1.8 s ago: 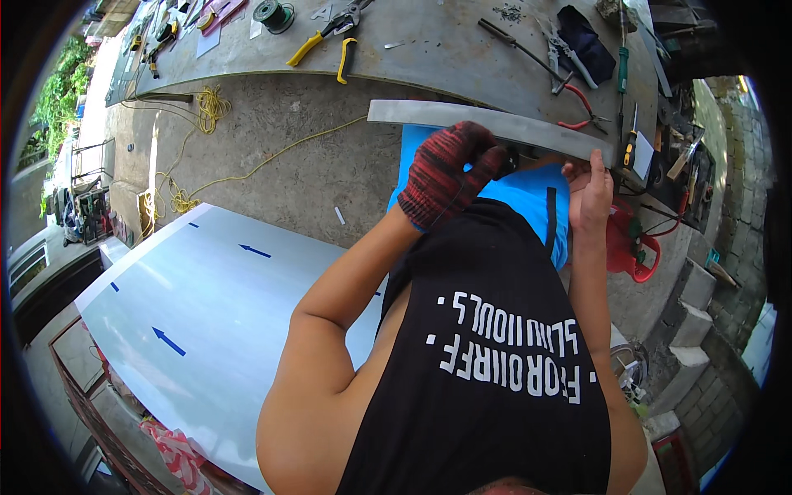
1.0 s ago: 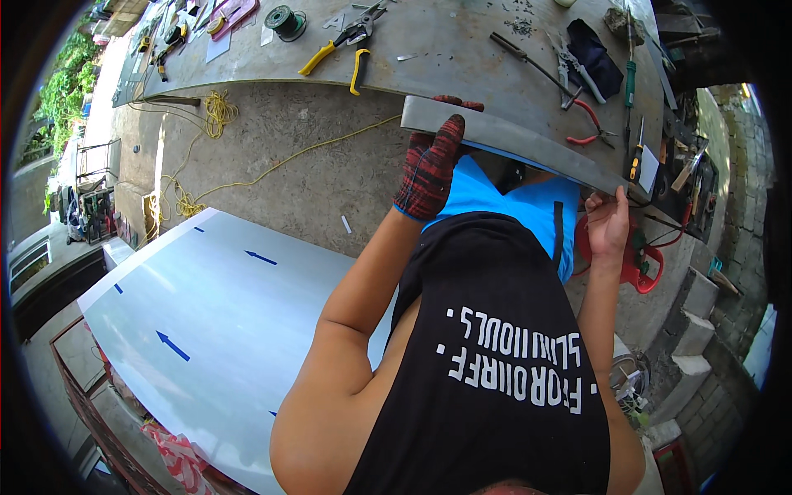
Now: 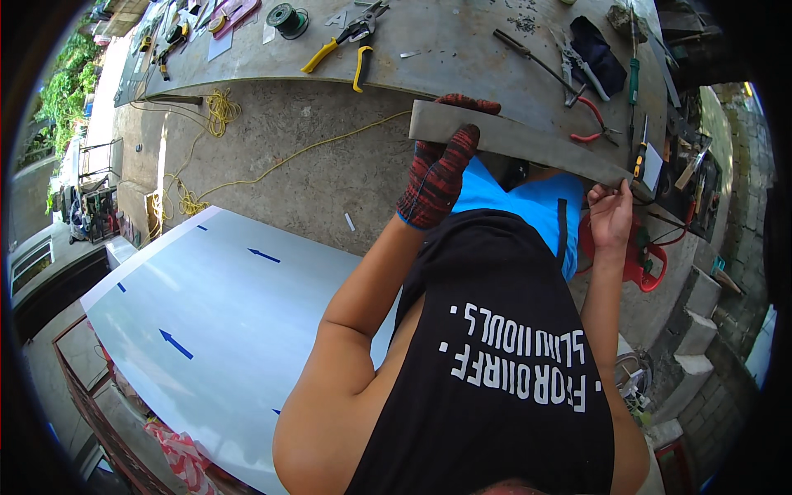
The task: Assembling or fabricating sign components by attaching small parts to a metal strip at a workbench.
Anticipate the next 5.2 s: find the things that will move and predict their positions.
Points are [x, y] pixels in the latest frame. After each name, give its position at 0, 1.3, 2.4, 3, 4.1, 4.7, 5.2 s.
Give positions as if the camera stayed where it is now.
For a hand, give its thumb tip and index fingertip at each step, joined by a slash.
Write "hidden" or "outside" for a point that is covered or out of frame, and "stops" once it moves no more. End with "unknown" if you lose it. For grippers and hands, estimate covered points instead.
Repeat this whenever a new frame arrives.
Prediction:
long metal strip: [525, 142] [518, 142] [514, 143] [511, 142] [517, 143] [514, 157] [514, 156]
left hand: [474, 132]/[467, 100] [448, 119]/[453, 117] [448, 118]/[444, 117] [443, 112]/[440, 116] [428, 147]/[433, 92] [437, 173]/[439, 80] [436, 170]/[438, 78]
right hand: [626, 181]/[613, 178] [624, 177]/[609, 172] [623, 176]/[608, 175] [618, 175]/[604, 174] [635, 184]/[609, 163] [642, 187]/[617, 163] [642, 186]/[618, 161]

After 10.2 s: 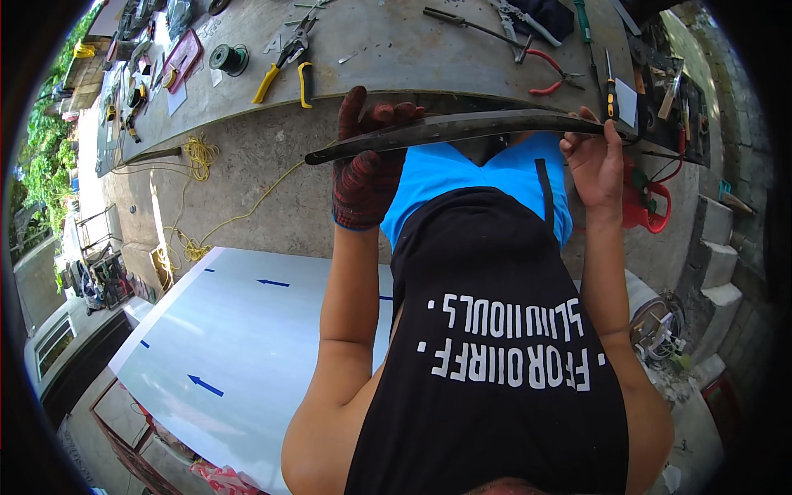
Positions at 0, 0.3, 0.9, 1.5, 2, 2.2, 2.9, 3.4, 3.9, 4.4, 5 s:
long metal strip: [458, 127] [459, 128] [461, 129] [458, 130] [460, 132] [459, 133] [461, 131] [463, 131] [466, 129] [479, 126] [484, 123]
left hand: [369, 160]/[358, 87] [370, 166]/[357, 88] [370, 167]/[359, 92] [376, 165]/[363, 93] [379, 176]/[363, 96] [380, 179]/[363, 98] [383, 174]/[366, 95] [383, 178]/[368, 99] [364, 169]/[354, 102] [355, 162]/[354, 100] [349, 161]/[351, 103]

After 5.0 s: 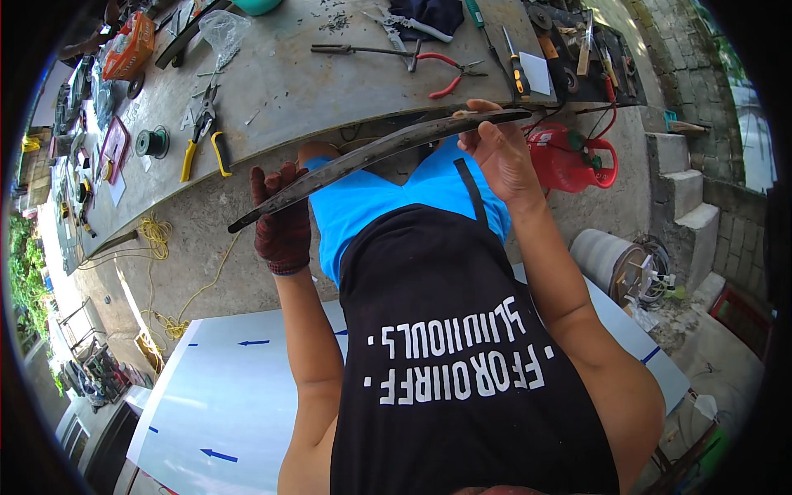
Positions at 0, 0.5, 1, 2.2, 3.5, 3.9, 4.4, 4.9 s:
long metal strip: [376, 150] [375, 150] [375, 150] [377, 150] [374, 136] [338, 132] [302, 133] [299, 132]
right hand: [488, 124]/[473, 101] [484, 125]/[473, 102] [485, 126]/[473, 102] [485, 129]/[475, 103] [475, 125]/[468, 100] [434, 140]/[425, 119] [438, 180]/[437, 165] [436, 172]/[435, 162]

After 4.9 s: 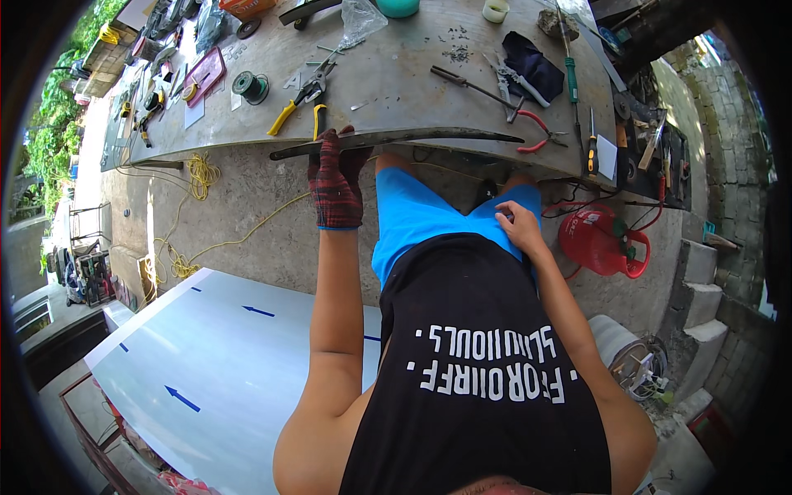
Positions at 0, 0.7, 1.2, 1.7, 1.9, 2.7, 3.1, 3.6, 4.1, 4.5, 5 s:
long metal strip: [396, 136] [404, 133] [405, 137] [409, 146] [396, 145] [415, 114] [407, 128] [413, 130] stops
metal bolt: [314, 64] [314, 64] [314, 64] [314, 64] [314, 64] [314, 64] [314, 64] hidden hidden hidden [331, 42]
left hand: [325, 138]/[332, 128] [317, 145]/[329, 130] [321, 145]/[332, 130] [337, 143]/[345, 137] [321, 134]/[330, 126] [473, 138]/[481, 112] [471, 142]/[477, 112] [323, 70]/[323, 54] [316, 80]/[318, 74] [315, 69]/[318, 65] [338, 54]/[328, 52]
right hand: [498, 215]/[499, 207] [497, 217]/[499, 209] [497, 217]/[499, 209] [499, 217]/[500, 208] [499, 217]/[500, 209] [503, 214]/[505, 206] [503, 218]/[504, 211] [503, 222]/[505, 216] [502, 227]/[503, 223] [506, 220]/[506, 217] [507, 221]/[507, 217]

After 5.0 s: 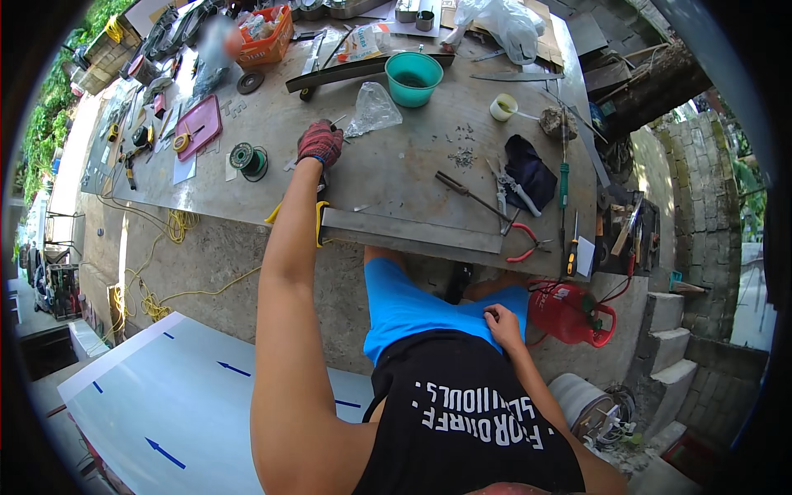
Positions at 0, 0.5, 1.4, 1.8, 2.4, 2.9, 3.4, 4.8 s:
metal bolt: [337, 124] [341, 111] [332, 242] [329, 246] [332, 254] [327, 257] [343, 276] [464, 312]
clear plastic bag: [372, 110] [372, 110] [372, 114] [361, 130] [360, 130] [366, 121] stops
small metal nut: hidden hidden hidden hidden hidden [394, 125] [431, 189] [469, 306]
left hand: [339, 135]/[329, 129] [339, 122]/[332, 121] [351, 249]/[361, 247] [348, 255]/[357, 252] [349, 263]/[359, 261] [347, 263]/[358, 261] [359, 281]/[368, 275] [457, 310]/[464, 295]
right hand: [487, 314]/[487, 309] [488, 312]/[488, 307] [387, 111]/[383, 109] [368, 137]/[373, 133] [371, 129]/[369, 129] [396, 131]/[396, 127] [437, 192]/[433, 183] [474, 308]/[477, 302]

